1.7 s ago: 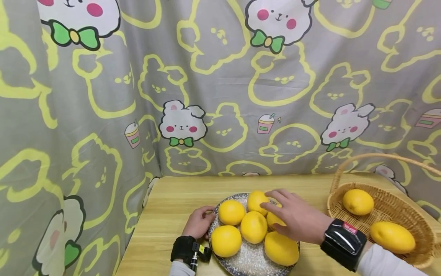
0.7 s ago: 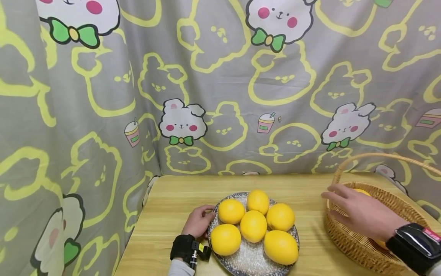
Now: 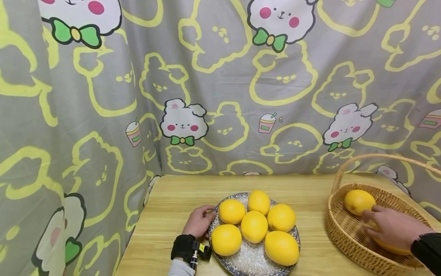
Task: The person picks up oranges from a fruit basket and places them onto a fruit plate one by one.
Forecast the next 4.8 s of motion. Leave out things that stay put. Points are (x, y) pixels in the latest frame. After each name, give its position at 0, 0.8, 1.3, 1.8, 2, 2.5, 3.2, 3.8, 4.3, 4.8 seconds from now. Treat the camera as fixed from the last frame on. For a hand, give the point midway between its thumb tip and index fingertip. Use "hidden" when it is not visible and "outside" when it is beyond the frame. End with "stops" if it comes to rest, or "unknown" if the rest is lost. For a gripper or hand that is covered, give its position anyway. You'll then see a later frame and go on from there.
right hand: (368, 231) (381, 239) (377, 243) (375, 246) (374, 246) (375, 245) (373, 244) (375, 244) stops

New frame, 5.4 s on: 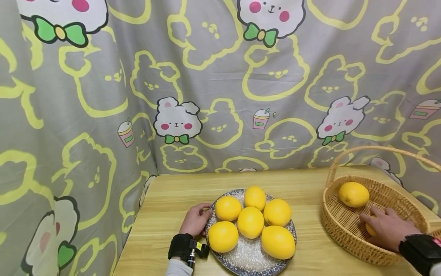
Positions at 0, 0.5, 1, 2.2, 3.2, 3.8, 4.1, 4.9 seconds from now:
large oval yellow orange: (380, 228) (380, 229) (381, 228) (378, 215) (360, 207) (335, 212) (318, 221) (299, 237)
right hand: (369, 236) (370, 237) (371, 238) (366, 215) (349, 208) (322, 216) (306, 225) (286, 241)

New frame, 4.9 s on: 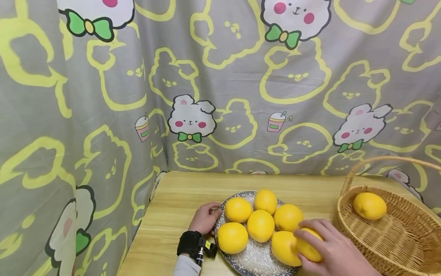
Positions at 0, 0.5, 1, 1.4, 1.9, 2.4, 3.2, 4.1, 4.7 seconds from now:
large oval yellow orange: (311, 245) (300, 247) (291, 250) (284, 255) (272, 261) (263, 262) (259, 259) stops
right hand: (298, 248) (287, 250) (279, 255) (269, 260) (259, 271) (251, 274) (248, 274) outside outside

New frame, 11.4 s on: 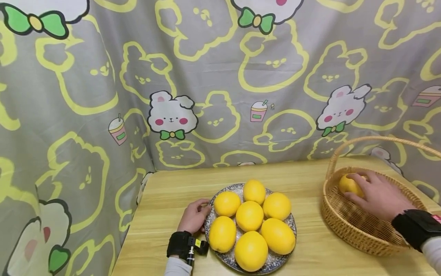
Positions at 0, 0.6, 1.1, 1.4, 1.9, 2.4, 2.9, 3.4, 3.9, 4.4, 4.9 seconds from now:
small yellow orange: (354, 186) (352, 185) (350, 184) (348, 186) (344, 191) stops
right hand: (351, 186) (352, 186) (354, 185) (353, 185) (343, 190) (336, 194) stops

